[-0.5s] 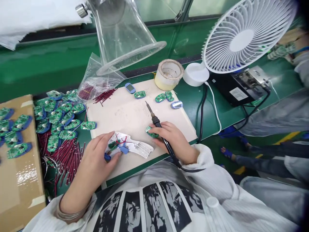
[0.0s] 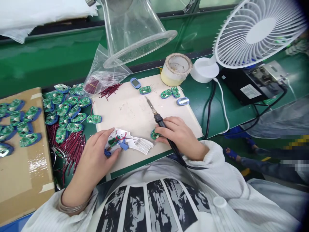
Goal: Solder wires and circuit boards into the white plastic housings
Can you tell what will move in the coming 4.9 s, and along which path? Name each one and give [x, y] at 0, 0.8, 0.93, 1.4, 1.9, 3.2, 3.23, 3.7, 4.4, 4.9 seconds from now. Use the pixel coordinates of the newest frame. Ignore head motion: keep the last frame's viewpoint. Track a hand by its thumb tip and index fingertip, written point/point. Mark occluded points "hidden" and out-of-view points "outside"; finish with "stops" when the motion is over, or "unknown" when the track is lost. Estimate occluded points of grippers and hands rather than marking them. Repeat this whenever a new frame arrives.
black soldering iron: [164, 130] [156, 140] [148, 136] [125, 140] [131, 130] [138, 141] [138, 142] [137, 139] [138, 143] [156, 143]
white plastic housing with wires and blue parts: [128, 142] [127, 144] [125, 145] [121, 151] [125, 149] [125, 164] [125, 164] [126, 168] [131, 169] [117, 169]
left hand: [118, 146]/[115, 130] [114, 146]/[112, 142] [114, 147]/[113, 143] [112, 149]/[118, 147] [113, 151]/[118, 148] [112, 155]/[118, 153] [112, 156]/[118, 153] [108, 159]/[119, 160] [122, 158]/[122, 156] [111, 147]/[115, 149]
right hand: [156, 138]/[155, 132] [150, 145]/[145, 143] [143, 141]/[136, 139] [121, 143]/[117, 145] [125, 132]/[121, 133] [133, 146]/[129, 147] [133, 146]/[129, 147] [131, 142]/[127, 143] [132, 146]/[128, 147] [148, 150]/[144, 152]

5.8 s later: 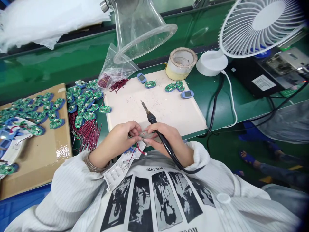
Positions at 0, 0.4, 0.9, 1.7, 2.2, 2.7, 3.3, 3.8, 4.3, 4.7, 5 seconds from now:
black soldering iron: [157, 130] [152, 132] [153, 127] [154, 128] [147, 126] [159, 122] [153, 124] [154, 120] [154, 121] [150, 124] [158, 117]
white plastic housing with wires and blue parts: [124, 163] [124, 163] [136, 144] [127, 146] [138, 145] stops
left hand: [140, 137]/[141, 134] [138, 136]/[138, 133] [134, 136]/[124, 120] [131, 138]/[127, 124] [129, 133]/[130, 128] [137, 130]/[138, 129] [136, 129]/[137, 130] [136, 130]/[138, 130] stops
right hand: [146, 140]/[147, 134] [144, 138]/[142, 139] [144, 130]/[141, 133] [142, 133]/[141, 136] [138, 129]/[136, 131] [148, 127]/[148, 125] [142, 129]/[144, 128] [143, 125]/[145, 123] [142, 127]/[145, 124] [143, 127]/[139, 129] [149, 121]/[148, 123]

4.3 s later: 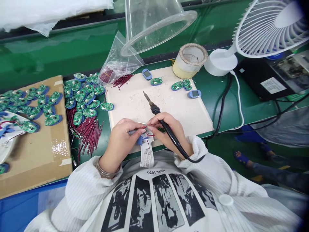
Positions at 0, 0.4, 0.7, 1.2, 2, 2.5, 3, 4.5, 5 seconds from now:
black soldering iron: [163, 122] [158, 124] [167, 117] [159, 125] [161, 122] [159, 123] [161, 123] [161, 119] [162, 124]
right hand: [149, 127]/[152, 124] [150, 127]/[146, 129] [157, 121]/[156, 124] [149, 127]/[149, 128] [149, 128]/[151, 125] [148, 127]/[149, 126] [150, 125]/[150, 125] [154, 122]/[151, 123] [153, 125]/[153, 126]

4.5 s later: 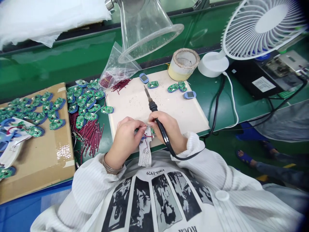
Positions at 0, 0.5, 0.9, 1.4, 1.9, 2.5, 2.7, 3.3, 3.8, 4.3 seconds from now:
black soldering iron: [158, 120] [159, 124] [172, 127] [169, 124] [189, 122] [212, 143] [212, 143] [211, 141] [206, 138] [202, 145]
white plastic housing with wires and blue parts: [145, 145] [145, 144] [147, 145] [153, 149] stops
small green circuit board: [153, 131] [156, 129] [158, 128] [162, 124] stops
left hand: [144, 128]/[146, 129] [144, 128]/[146, 129] [147, 128]/[148, 130] [156, 126]/[156, 129] [157, 124]/[157, 126] stops
right hand: [151, 122]/[149, 124] [151, 125]/[151, 127] [163, 130]/[163, 127] [160, 127]/[160, 124] [180, 123]/[176, 119] [196, 140]/[200, 134] [197, 140]/[199, 135] [194, 137]/[195, 133] [189, 134]/[190, 132] [188, 137]/[187, 136]

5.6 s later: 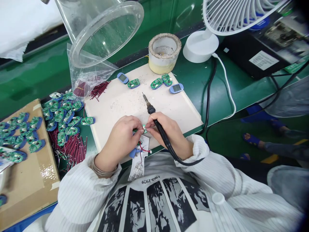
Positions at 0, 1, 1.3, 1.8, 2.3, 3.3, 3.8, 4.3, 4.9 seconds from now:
black soldering iron: [157, 124] [156, 125] [155, 123] [164, 121] [216, 133] [197, 131] [194, 137] [199, 124] [155, 122]
white plastic housing with wires and blue parts: [139, 156] [142, 156] [147, 155] [151, 152] stops
right hand: [149, 128]/[148, 124] [149, 131]/[147, 124] [150, 127]/[146, 123] [156, 124]/[152, 116] [199, 133]/[198, 126] [179, 130]/[178, 129] [181, 134]/[177, 133] [181, 123]/[175, 118] [150, 125]/[145, 126]

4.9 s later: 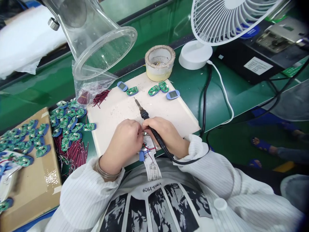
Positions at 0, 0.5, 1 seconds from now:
black soldering iron: [152, 128] [166, 122] [195, 140]
right hand: [147, 131]/[142, 132] [159, 124]/[151, 116] [178, 137]/[177, 135]

